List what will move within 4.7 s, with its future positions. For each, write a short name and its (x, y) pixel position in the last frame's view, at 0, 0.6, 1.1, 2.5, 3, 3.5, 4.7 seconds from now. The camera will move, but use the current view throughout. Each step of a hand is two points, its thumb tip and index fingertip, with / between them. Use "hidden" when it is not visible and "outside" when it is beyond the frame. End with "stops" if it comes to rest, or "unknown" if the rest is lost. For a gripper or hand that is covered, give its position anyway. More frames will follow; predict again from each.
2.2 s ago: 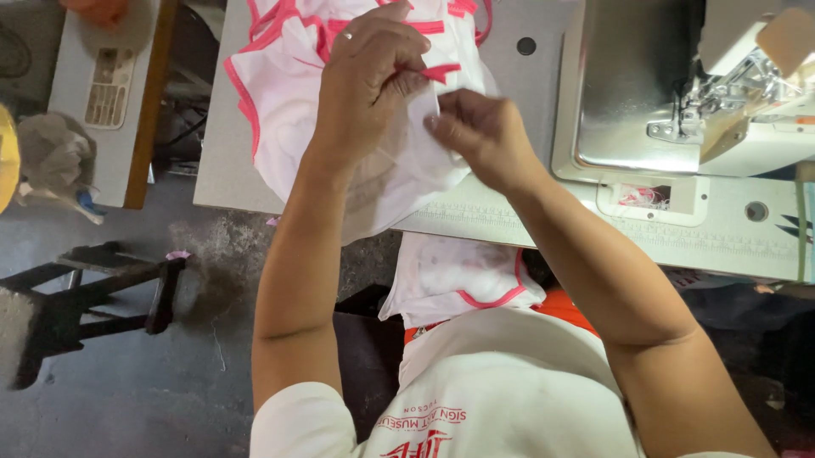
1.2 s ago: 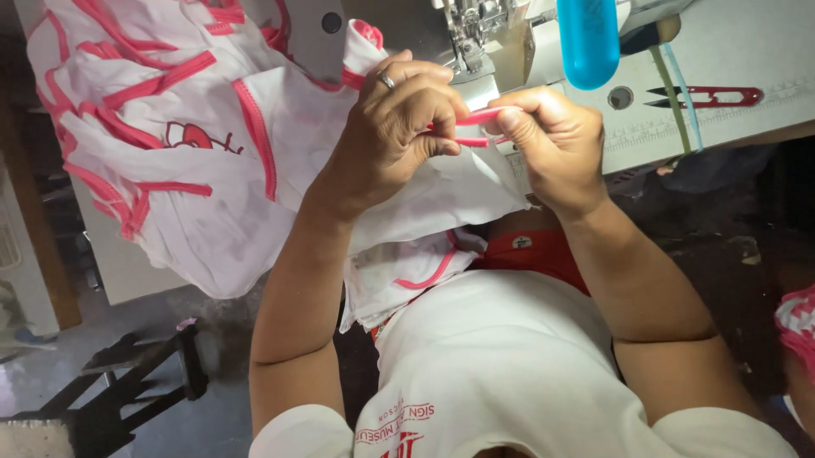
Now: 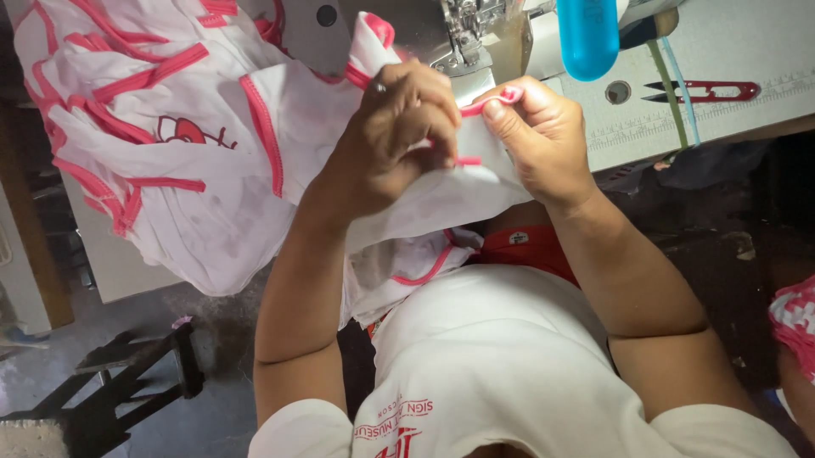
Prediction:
white shirt with pink trim and cat print: (357, 159) (354, 156) (363, 146) (374, 134) (399, 127) (389, 125) (350, 106)
left hand: (468, 145)/(448, 152) (466, 93)/(449, 105) (465, 94)/(459, 102) (458, 68)/(448, 77) (449, 50)/(430, 40) (400, 12)/(380, 8) (449, 128)/(441, 126)
right hand: (487, 102)/(477, 108) (476, 144)/(480, 119) (495, 175)/(490, 189) (488, 165)/(518, 183) (485, 155)/(486, 166) (481, 163)/(496, 178) (509, 116)/(522, 93)

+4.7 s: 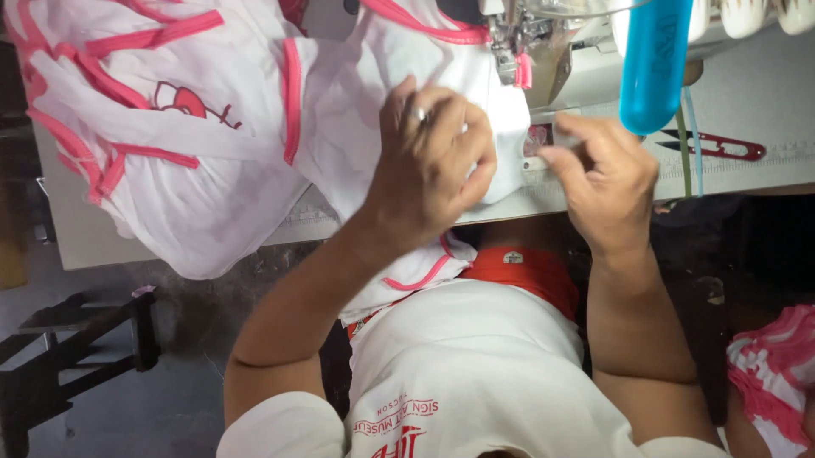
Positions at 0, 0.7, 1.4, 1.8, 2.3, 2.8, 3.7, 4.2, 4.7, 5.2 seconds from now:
white shirt with pink trim and cat print: (382, 108) (412, 122) (414, 139) (418, 145) (415, 147) (422, 151) (430, 117) (408, 82) (394, 59) (305, 14)
left hand: (480, 149)/(474, 146) (508, 212)/(507, 205) (503, 233)/(499, 233) (497, 236)/(485, 238) (497, 225)/(478, 196) (515, 252)/(528, 251) (455, 50)/(433, 61) unknown
right hand: (540, 145)/(557, 124) (575, 139)/(533, 141) (525, 194)/(510, 202) (528, 194)/(515, 200) (507, 223)/(505, 218) (522, 249)/(549, 200) (502, 185)/(500, 171) (520, 173)/(504, 154) (521, 156)/(505, 150) (508, 166)/(496, 162)

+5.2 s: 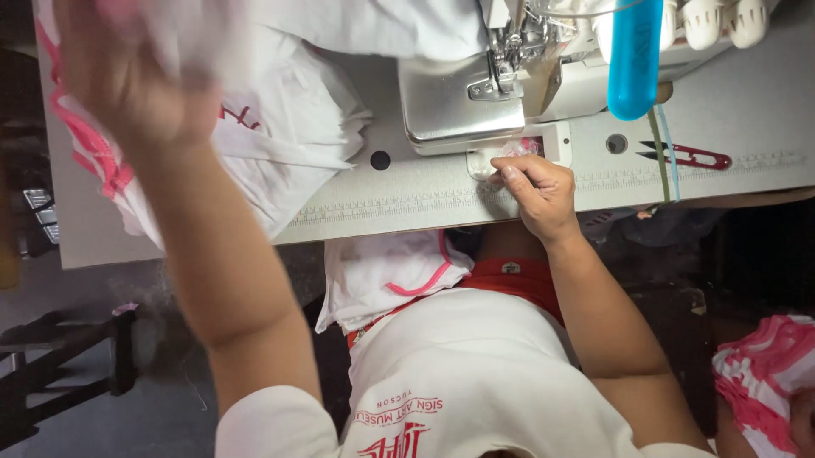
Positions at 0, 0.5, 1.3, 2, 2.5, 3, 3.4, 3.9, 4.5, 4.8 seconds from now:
white shirt with pink trim and cat print: (331, 25) (435, 191) (439, 194) (438, 193) (417, 186) (392, 160) (563, 227) (388, 271) stops
white shirt with pink trim and cat print: (255, 146) (255, 146) (255, 146) (255, 146) (255, 146) (255, 146) (255, 146) (255, 146) (188, 175) (198, 166)
left hand: (165, 28)/(189, 69) (449, 145)/(401, 89) (463, 81)/(494, 57) (461, 97)/(488, 54) (466, 61)/(467, 48) unknown
right hand: (505, 169)/(493, 166) (511, 172)/(496, 158) (516, 182)/(535, 142) (512, 191)/(510, 173) (504, 170)/(507, 149) (436, 191)/(431, 167) (607, 232)/(610, 192) (432, 293)/(430, 285) (281, 175)/(284, 157) (312, 158)/(322, 155)

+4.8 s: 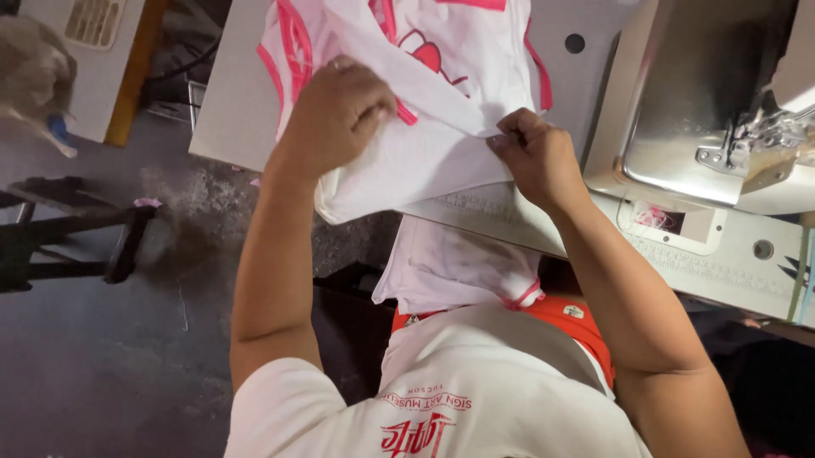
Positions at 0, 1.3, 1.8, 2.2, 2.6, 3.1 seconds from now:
white shirt with pink trim and cat print: (414, 108) (410, 114) (457, 122) (599, 195) (617, 199) (629, 201)
left hand: (376, 98)/(384, 102) (485, 45)/(458, 55) (547, 30)/(531, 35) (729, 166)/(728, 163) (702, 142)/(739, 151) (731, 165)/(729, 160)
right hand: (496, 141)/(506, 142) (482, 62)/(473, 51) (519, 138)/(556, 160) (651, 257)/(643, 242) (645, 222)/(639, 232) (663, 251)/(643, 244)

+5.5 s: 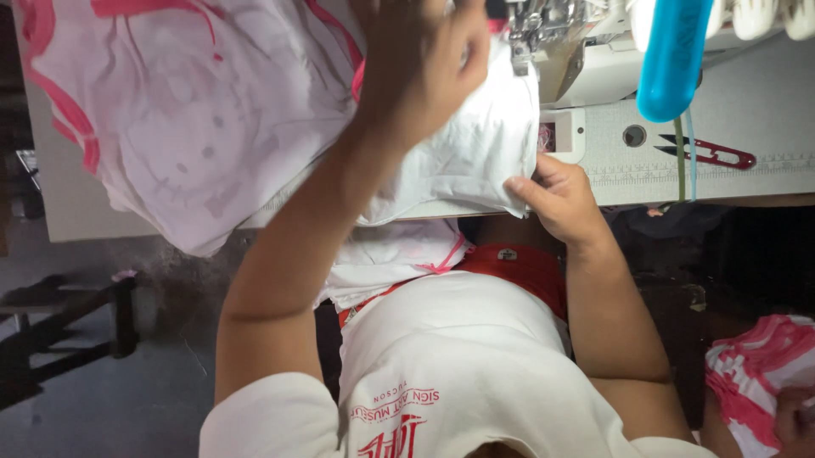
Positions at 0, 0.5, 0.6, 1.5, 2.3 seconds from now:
white shirt with pink trim and cat print: (446, 140) (437, 116) (435, 114) (435, 145) (436, 140)
left hand: (461, 22)/(463, 19) (481, 108)/(481, 115) (471, 106)/(476, 102) (505, 231)/(511, 224) (505, 197)/(514, 186)
right hand: (510, 180)/(506, 173) (547, 113)/(514, 95) (573, 83)/(566, 84) (523, 200)/(516, 203) (517, 247)/(516, 234)

